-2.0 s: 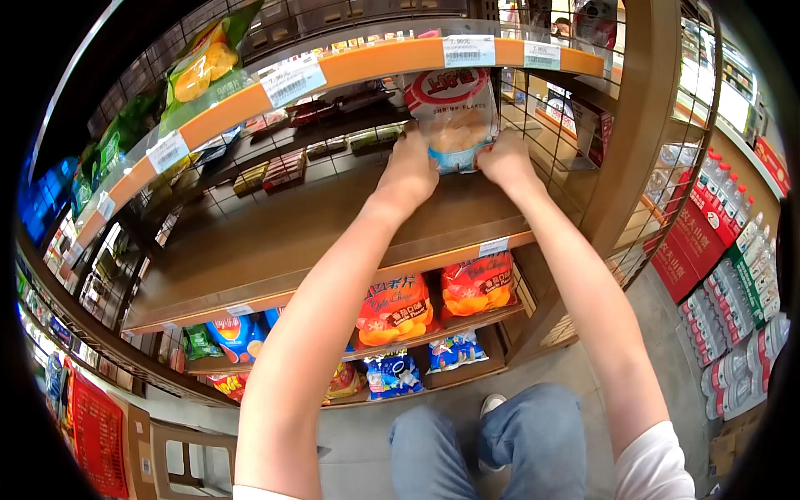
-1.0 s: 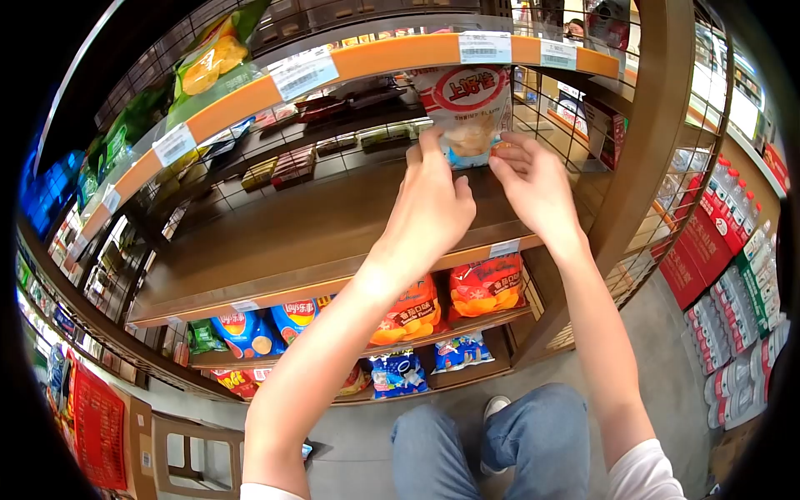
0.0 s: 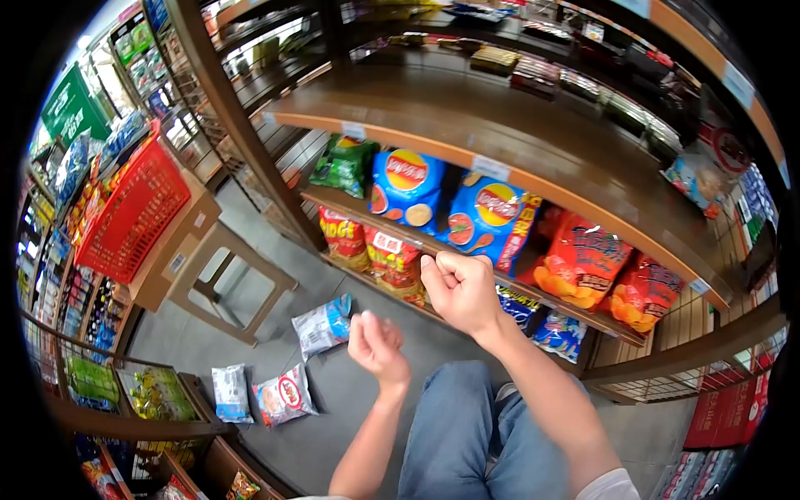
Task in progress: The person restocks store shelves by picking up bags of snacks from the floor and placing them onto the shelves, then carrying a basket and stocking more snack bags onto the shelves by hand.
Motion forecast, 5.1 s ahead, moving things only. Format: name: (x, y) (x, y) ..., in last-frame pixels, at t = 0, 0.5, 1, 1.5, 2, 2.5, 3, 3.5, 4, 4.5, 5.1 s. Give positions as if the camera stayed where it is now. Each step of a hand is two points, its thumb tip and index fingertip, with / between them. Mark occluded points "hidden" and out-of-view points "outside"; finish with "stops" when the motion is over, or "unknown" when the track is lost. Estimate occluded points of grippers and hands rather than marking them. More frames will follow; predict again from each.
Oishi shrimp flakes bag: (284, 395) (284, 395) (284, 395) (280, 398) (268, 397) (236, 377) (236, 384) (242, 356) (232, 347) (268, 320) (384, 314)
left hand: (365, 312)/(379, 334) (294, 411)/(308, 421) (311, 408)/(317, 420) (311, 400)/(320, 409) (276, 393)/(292, 396) (254, 379)/(278, 384) (239, 411)/(229, 400) (255, 389)/(265, 380) (236, 387)/(245, 369) (255, 348)/(262, 332) (363, 353)/(349, 323)
right hand: (426, 259)/(450, 286) (255, 323)/(273, 318) (313, 372)/(315, 369) (309, 398)/(311, 389) (290, 402)/(300, 382) (250, 379)/(265, 369) (224, 337)/(230, 342) (213, 302)/(232, 291) (219, 338)/(235, 334) (259, 320)/(279, 305) (393, 332)/(418, 305)

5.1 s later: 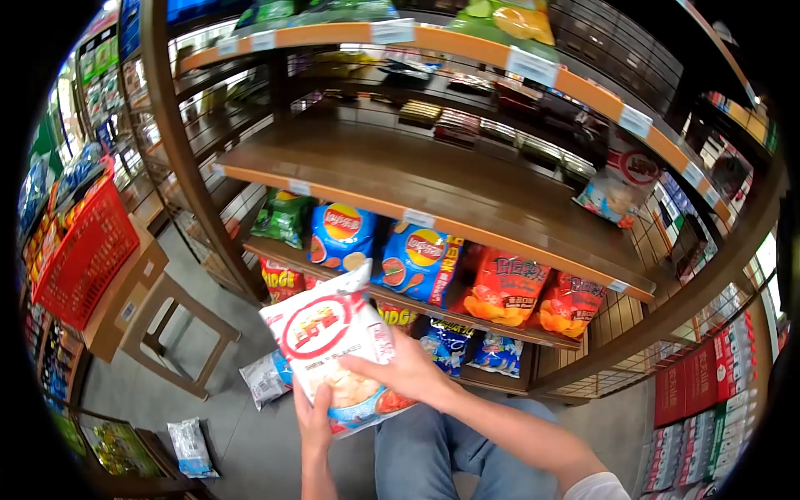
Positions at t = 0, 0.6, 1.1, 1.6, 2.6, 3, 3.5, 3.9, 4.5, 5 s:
Oishi shrimp flakes bag: (338, 350) (369, 355) (510, 262) (549, 171) (531, 141) (548, 143) (546, 152) stops
left hand: (324, 386)/(305, 362) (376, 408)/(327, 373) (509, 259)/(498, 230) (557, 198)/(540, 183) (550, 130)/(520, 137) (562, 157)/(523, 143) (456, 275)/(460, 279) (327, 386)/(335, 386) (278, 441)/(283, 441) (266, 403)/(254, 406)
right hand: (349, 364)/(366, 339) (446, 375)/(437, 317) (581, 258)/(602, 200) (580, 212)/(585, 198) (559, 146)/(559, 150) (593, 161)/(596, 167) (493, 303)/(494, 298) (414, 331)/(414, 326) (295, 383)/(295, 377) (287, 397)/(290, 386)

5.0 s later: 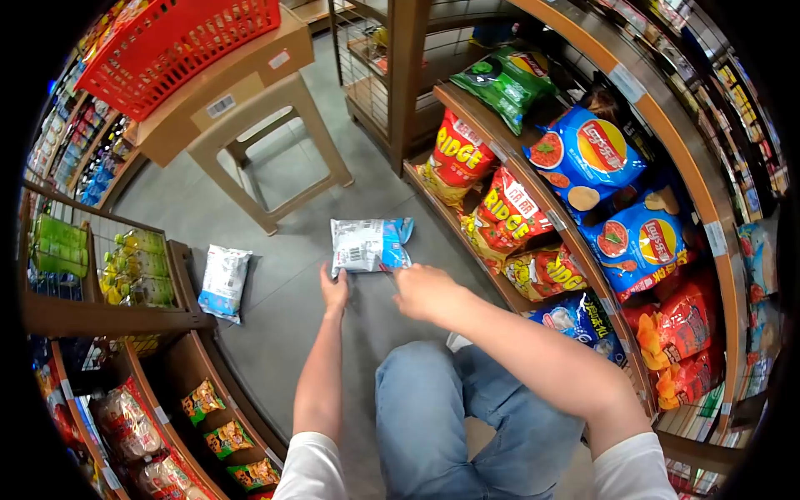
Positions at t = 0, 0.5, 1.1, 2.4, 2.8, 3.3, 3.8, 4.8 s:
Oishi shrimp flakes bag: (371, 245) (368, 247) (357, 256) (505, 297) (543, 357) (734, 357) (743, 316) (754, 291)
left hand: (343, 270)/(326, 266) (332, 250)/(328, 249) (282, 290)/(289, 291) (491, 348)/(471, 288) (539, 444)/(523, 371) (699, 424)/(737, 382) (740, 350)/(762, 320) (754, 340)/(761, 320)
right hand: (397, 300)/(406, 286) (407, 289)/(412, 271) (390, 279)/(443, 212) (557, 354)/(558, 258) (562, 443)/(552, 372) unknown

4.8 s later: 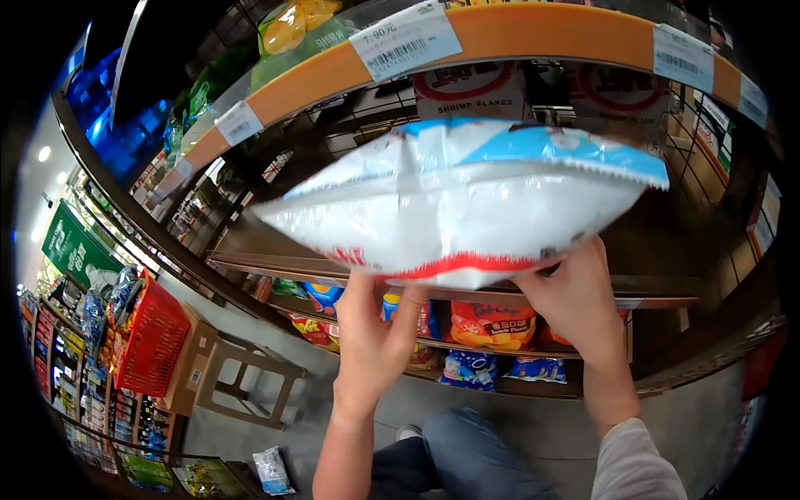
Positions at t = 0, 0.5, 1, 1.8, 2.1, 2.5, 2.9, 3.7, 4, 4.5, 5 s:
Oishi shrimp flakes bag: (462, 203) (599, 170) (637, 165) (645, 172) (642, 187) stops
left hand: (422, 281)/(405, 259) (564, 234)/(561, 185) (641, 202)/(612, 159) (617, 216)/(573, 166) (497, 283)/(503, 246) (346, 351)/(361, 341) (255, 430)/(259, 424) (309, 493)/(309, 497) (297, 494)/outside (298, 489)/(288, 499) (290, 487)/(288, 492)
right hand: (510, 270)/(530, 218) (638, 246)/(681, 174) (691, 215)/(714, 184) (680, 265)/(721, 215) (665, 331)/(681, 312) (450, 368)/(444, 360) (336, 406)/(325, 399) (322, 478)/(321, 476) (299, 482)/(299, 482) (294, 452)/(292, 449) (297, 456)/(295, 452)

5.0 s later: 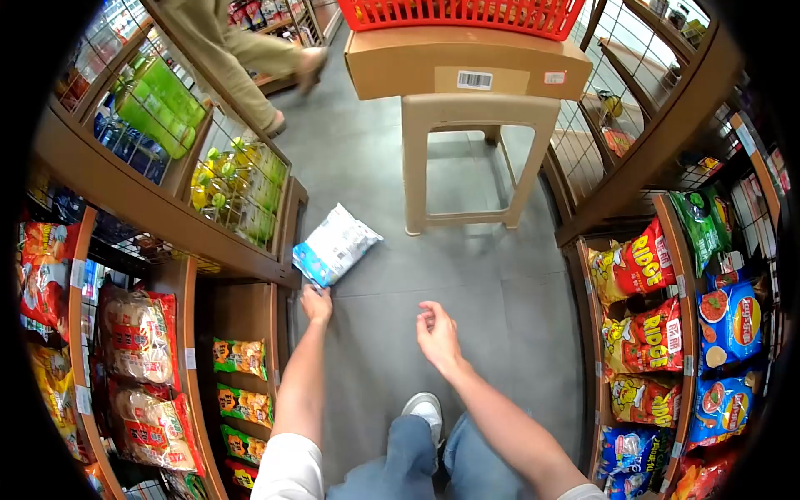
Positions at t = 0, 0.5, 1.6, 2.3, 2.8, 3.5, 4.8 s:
Oishi shrimp flakes bag: (335, 246) (360, 276) (474, 318) (487, 311) (591, 309) (729, 402) hidden
left hand: (327, 288)/(317, 289) (337, 265)/(331, 265) (457, 309)/(448, 298) unknown
right hand: (421, 317)/(422, 306) (404, 319)/(430, 287) (489, 336)/(471, 319) (503, 330)/(485, 314) (598, 348)/(594, 314) unknown

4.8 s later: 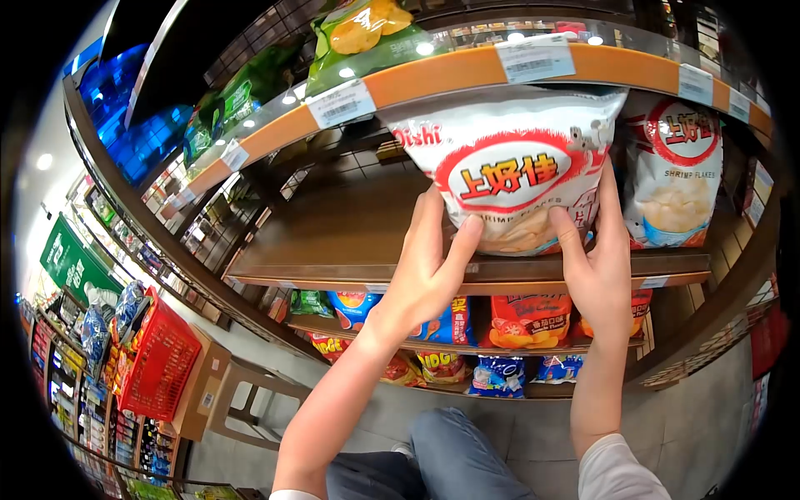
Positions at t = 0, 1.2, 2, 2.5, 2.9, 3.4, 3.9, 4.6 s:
left hand: (480, 222)/(462, 181) (399, 266)/(393, 230) (265, 390)/(264, 385) (266, 402)/(266, 400) (318, 470)/(321, 469) (169, 489)/(175, 490) (105, 432)/(111, 433) (77, 370)/(84, 372)
right hand: (559, 208)/(594, 150) (546, 282)/(548, 266) (289, 373)/(287, 370) (290, 378)/(291, 377) (284, 415)/(289, 414) (133, 352)/(136, 354) (113, 310)/(116, 311) (109, 283)/(111, 285)

